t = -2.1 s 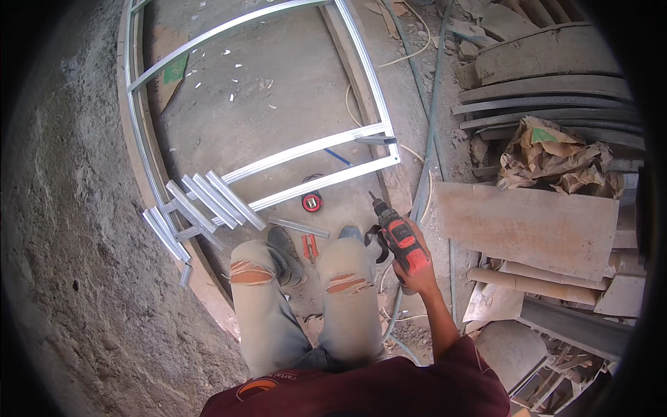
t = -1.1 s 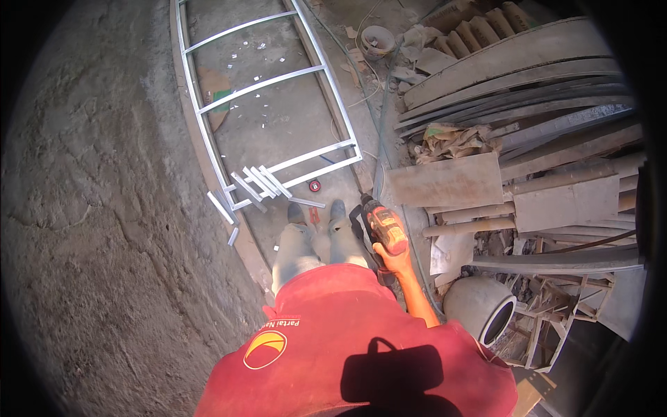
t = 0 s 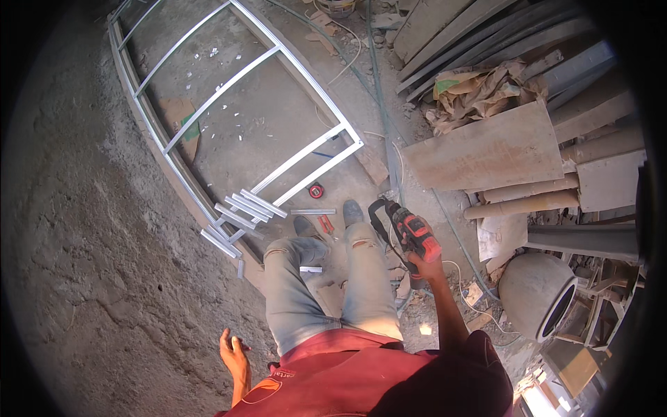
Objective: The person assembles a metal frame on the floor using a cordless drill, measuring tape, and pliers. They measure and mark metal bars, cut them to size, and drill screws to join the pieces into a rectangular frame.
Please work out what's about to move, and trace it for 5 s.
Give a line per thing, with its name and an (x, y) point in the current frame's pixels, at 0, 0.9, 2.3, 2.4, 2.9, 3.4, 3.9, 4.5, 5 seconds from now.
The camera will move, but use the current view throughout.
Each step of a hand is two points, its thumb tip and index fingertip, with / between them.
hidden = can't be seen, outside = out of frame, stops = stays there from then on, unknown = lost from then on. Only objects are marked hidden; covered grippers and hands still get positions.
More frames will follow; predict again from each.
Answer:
red and black cordless drill: (416, 234) (365, 184) (352, 173) (352, 173) (354, 170) (356, 169) (357, 168) (357, 169) (351, 170)
left hand: (235, 333)/(234, 326) (325, 156)/(327, 155) (322, 138)/(315, 128) stops
right hand: (410, 254)/(416, 223) (358, 197)/(356, 184) (344, 182)/(345, 170) (345, 182)/(345, 170) (346, 180)/(345, 168) (350, 179)/(347, 167) (351, 178)/(347, 167) (349, 178)/(347, 169) (343, 180)/(343, 169)

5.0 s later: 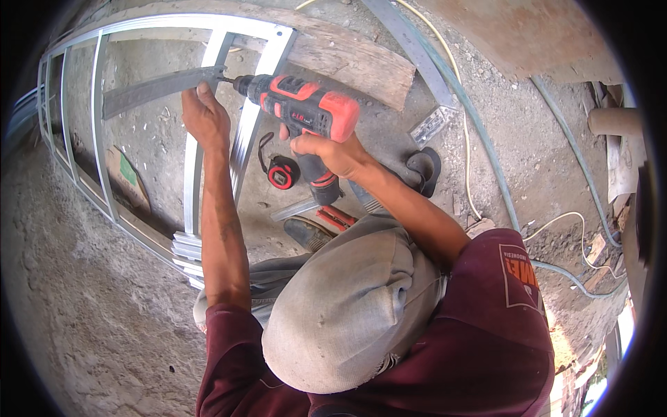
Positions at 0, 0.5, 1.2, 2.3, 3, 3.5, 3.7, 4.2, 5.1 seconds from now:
red and black cordless drill: (305, 107) (303, 109) (297, 109) (281, 115) (340, 165) (336, 162) (341, 159) (329, 173) (323, 186)
bunch of short metal channel pieces: (187, 250) (187, 250) (187, 250) (187, 250) (187, 250) (187, 250) (187, 250) (187, 250) (213, 295)
left hand: (202, 82)/(197, 75) (204, 81)/(197, 76) (203, 81)/(197, 76) (205, 82)/(201, 76) (220, 68)/(208, 74) (216, 77)/(208, 77) (195, 113)/(180, 100) (185, 272)/(179, 277) (208, 294)/(210, 276)
right hand: (294, 144)/(282, 117) (290, 147)/(279, 118) (286, 142)/(274, 113) (287, 146)/(277, 84) (349, 192)/(340, 132) (352, 177)/(328, 134) (365, 159)/(331, 137) (338, 192)/(314, 154) (229, 290)/(212, 281)

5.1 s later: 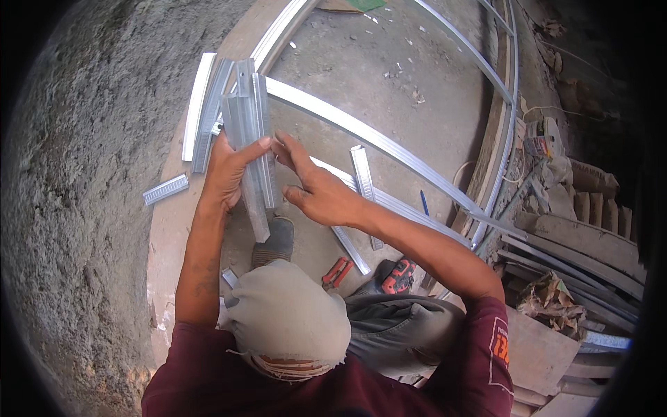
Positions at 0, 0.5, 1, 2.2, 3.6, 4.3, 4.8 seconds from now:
blue and white pen: (424, 202) (424, 202) (424, 202) (424, 202) (424, 202) (357, 246) (316, 228)
bunch of short metal channel pieces: (248, 141) (277, 175) (151, 238) hidden hidden (154, 250) (154, 250)
short metal channel piece: (366, 192) (364, 250) (379, 223) (261, 85) (178, 180) stops
left hand: (269, 141)/(254, 119) (277, 208)/(257, 171) (166, 257)/(134, 234) (316, 118)/(332, 99) (341, 261)/(337, 246) (362, 249)/(361, 245) (337, 241)/(332, 237)
right hand: (291, 193)/(280, 146) (360, 213)/(361, 193) (375, 193)/(400, 190) (409, 217)/(411, 203) (412, 239)/(419, 233) (372, 261)/(370, 250) (357, 241)/(375, 219)

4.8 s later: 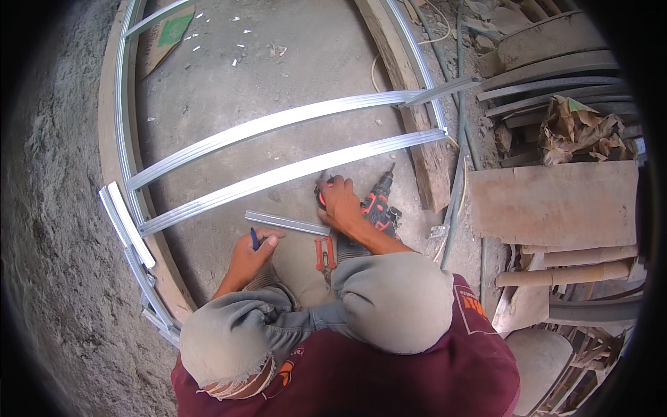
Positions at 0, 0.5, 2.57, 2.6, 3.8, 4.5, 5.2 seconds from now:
red and black tape measure: (326, 194) (236, 213) (308, 119) (310, 120) (319, 113) stops
blue and white pen: (254, 239) (214, 197) (116, 247) (121, 246) (169, 209) (174, 203) (174, 202)
left hand: (276, 237)/(279, 234) (218, 207)/(229, 177) (112, 248)/(110, 235) (113, 246)/(111, 235) (162, 208)/(155, 202) (166, 204)/(160, 194) (166, 203)/(160, 193)
right hand: (317, 216)/(318, 184) (257, 245)/(195, 181) (311, 136)/(300, 113) (312, 135)/(301, 112) (317, 128)/(307, 104) stops

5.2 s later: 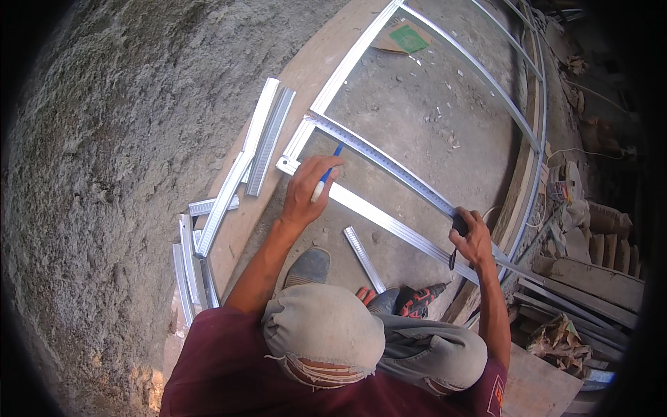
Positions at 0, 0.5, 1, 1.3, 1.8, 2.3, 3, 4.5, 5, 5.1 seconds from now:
red and black tape measure: (461, 224) (461, 225) (400, 292) (406, 275) (417, 272) stops
blue and white pen: (327, 173) (325, 198) (334, 232) (316, 222) (308, 215) (317, 224) (355, 193) (379, 114) stops
steel try square: hidden hidden (463, 331) (463, 331) (463, 331) (462, 327) (505, 204) (397, 110) stops
left hand: (333, 172)/(339, 160) (340, 197)/(340, 188) (336, 240)/(325, 234) (310, 228)/(304, 219) (299, 224)/(296, 211) (305, 230)/(305, 220) (350, 213)/(346, 201) (376, 128)/(371, 127) stops
right hand: (455, 234)/(459, 209) (455, 236)/(459, 212) (393, 299)/(409, 272) (397, 277)/(415, 259) (420, 309)/(432, 304) (434, 339)/(446, 336) (458, 262)/(466, 242) (363, 168)/(376, 147) stops

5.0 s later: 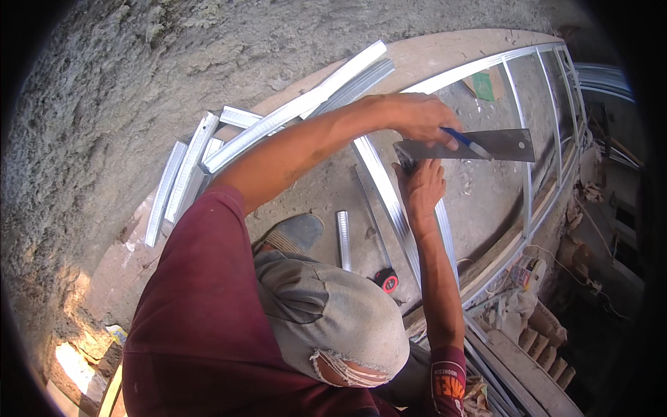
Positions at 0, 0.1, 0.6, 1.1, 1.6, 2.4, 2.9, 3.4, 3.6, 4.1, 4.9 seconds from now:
blue and white pen: (465, 142) (464, 140) (459, 145) (466, 147) (459, 142) (455, 148) (454, 149) stops
steel try square: (466, 146) (464, 143) (462, 149) (468, 154) (466, 156) stops
left hand: (457, 149)/(445, 143) (454, 148)/(443, 141) (448, 149)/(444, 143) (453, 152)/(449, 146) (440, 144)/(448, 137) (435, 147)/(449, 141) (437, 147)/(442, 144) (436, 147)/(443, 143) (434, 148)/(448, 141) (436, 147)/(440, 144) (431, 145)/(442, 141)

